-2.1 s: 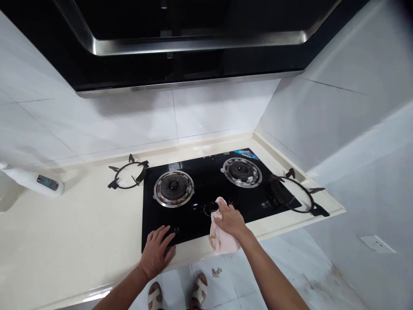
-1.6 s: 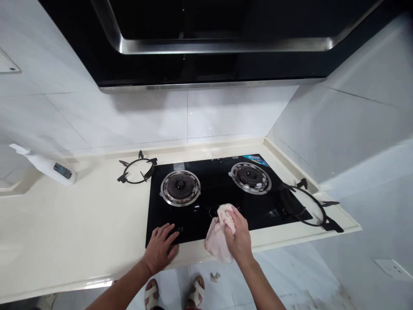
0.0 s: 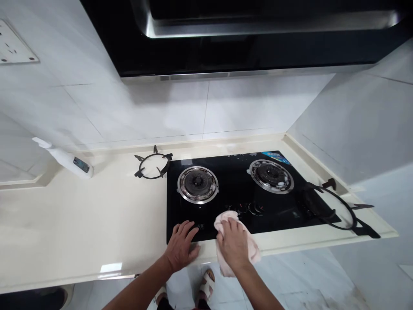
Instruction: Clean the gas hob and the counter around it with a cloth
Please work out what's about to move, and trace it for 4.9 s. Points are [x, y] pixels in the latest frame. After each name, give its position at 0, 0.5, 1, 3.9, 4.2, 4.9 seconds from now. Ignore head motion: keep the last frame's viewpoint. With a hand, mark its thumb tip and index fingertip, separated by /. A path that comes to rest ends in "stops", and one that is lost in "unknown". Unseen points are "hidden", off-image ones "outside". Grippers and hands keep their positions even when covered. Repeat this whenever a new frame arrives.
pale pink cloth: [232, 239] [195, 229] [152, 233] [119, 232] [106, 242] [74, 266]
left hand: [196, 245]/[199, 230] [177, 266]/[179, 241] [165, 267]/[163, 233] [122, 243]/[124, 229] unknown
right hand: [222, 232]/[222, 223] [184, 222]/[189, 215] [178, 232]/[181, 222] unknown

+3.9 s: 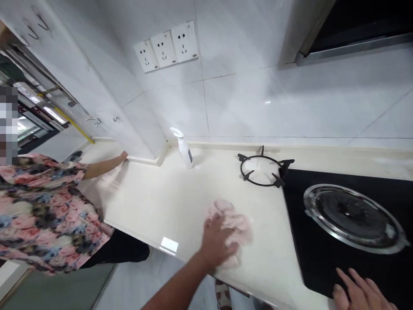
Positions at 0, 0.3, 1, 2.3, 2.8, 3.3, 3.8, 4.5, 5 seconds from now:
pale pink cloth: [229, 228] [216, 232] [187, 240] [161, 237] [280, 290] [231, 275] [218, 264] [200, 250] [297, 291]

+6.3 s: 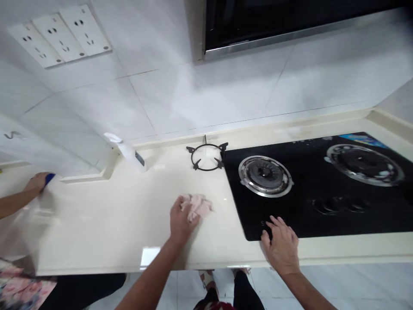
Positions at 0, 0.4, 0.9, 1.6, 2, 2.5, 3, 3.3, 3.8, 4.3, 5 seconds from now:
pale pink cloth: [196, 207] [221, 178] [239, 236] [240, 228] [263, 219] [298, 224] outside [344, 242] [388, 243] [305, 260] [348, 227]
left hand: [199, 217]/[194, 206] [224, 187]/[221, 179] [240, 251]/[238, 230] [202, 248]/[205, 234] [201, 247]/[206, 233] [201, 247]/[207, 233] [204, 247]/[206, 231] [203, 247]/[205, 231] [202, 245]/[205, 229] [203, 246]/[206, 230] [203, 248]/[205, 233]
right hand: [265, 232]/[266, 225] [266, 231]/[266, 223] [268, 229]/[267, 221] [242, 233]/[241, 223] [250, 232]/[248, 216] [283, 235]/[280, 218] outside [318, 243]/[321, 229] [374, 245]/[376, 234] [293, 263]/[291, 247] [329, 229]/[341, 218]

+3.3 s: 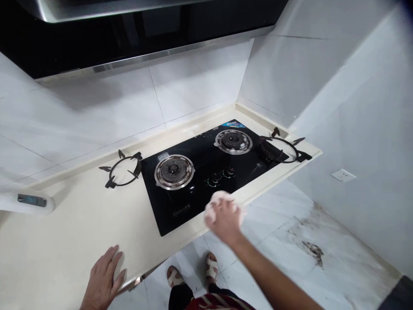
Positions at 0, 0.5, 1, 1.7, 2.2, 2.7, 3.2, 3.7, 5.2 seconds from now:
pale pink cloth: [223, 208] [245, 196] [204, 235] [225, 196] [202, 191] [233, 191] [224, 186] [244, 165] [218, 160]
left hand: [122, 273]/[122, 254] [122, 270]/[123, 251] [122, 271]/[123, 253] [123, 273]/[123, 256] [123, 273]/[123, 256] [123, 274]/[123, 256] [210, 231]/[208, 212] [218, 223]/[216, 206] [220, 224]/[218, 211]
right hand: [209, 217]/[212, 204] [238, 202]/[240, 193] [196, 243]/[195, 229] [216, 202]/[223, 190] [191, 196]/[197, 181] [230, 194]/[229, 183] [222, 191]/[222, 180] [239, 162]/[243, 160] [216, 154]/[223, 151]

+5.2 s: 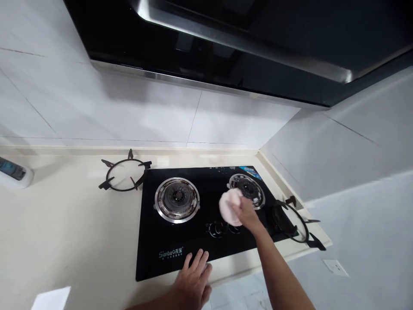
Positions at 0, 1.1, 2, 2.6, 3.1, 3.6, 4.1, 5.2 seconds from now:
pale pink cloth: [231, 207] [236, 209] [192, 238] [175, 263] [173, 261] [183, 262] [171, 260] [194, 261]
left hand: [209, 289]/[211, 269] [205, 278]/[205, 270] [173, 257]/[175, 243] [166, 265]/[162, 255] [165, 279]/[169, 262] [143, 268]/[153, 248] [110, 246]/[120, 241] [163, 306]/[172, 271]
right hand: [232, 201]/[238, 199] [231, 201]/[235, 199] [183, 248]/[190, 230] [214, 236]/[215, 232] [183, 241]/[184, 248] [233, 238]/[225, 236] [218, 245]/[221, 243] [236, 223]/[228, 223]

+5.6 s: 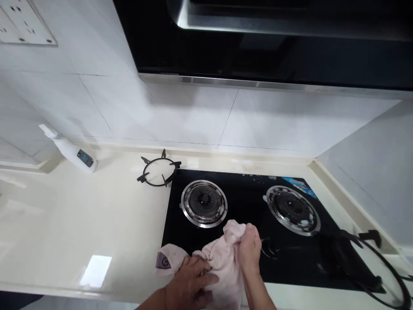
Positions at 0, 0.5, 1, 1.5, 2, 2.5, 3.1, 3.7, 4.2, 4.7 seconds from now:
pale pink cloth: [216, 265] [219, 263] [213, 269] [206, 272] [206, 275] [206, 276] [207, 272] [204, 276] [204, 280] [203, 280]
left hand: [210, 297]/[220, 284] [205, 295]/[218, 280] [165, 248]/[172, 240] [135, 233]/[139, 223] stops
right hand: [246, 222]/[241, 228] [241, 226]/[246, 217] [232, 217]/[225, 205] [226, 223]/[222, 213] [225, 227]/[218, 215] [225, 225]/[217, 216] [226, 220]/[222, 210] [209, 238]/[204, 223] [218, 236]/[214, 220] [205, 235]/[202, 220]

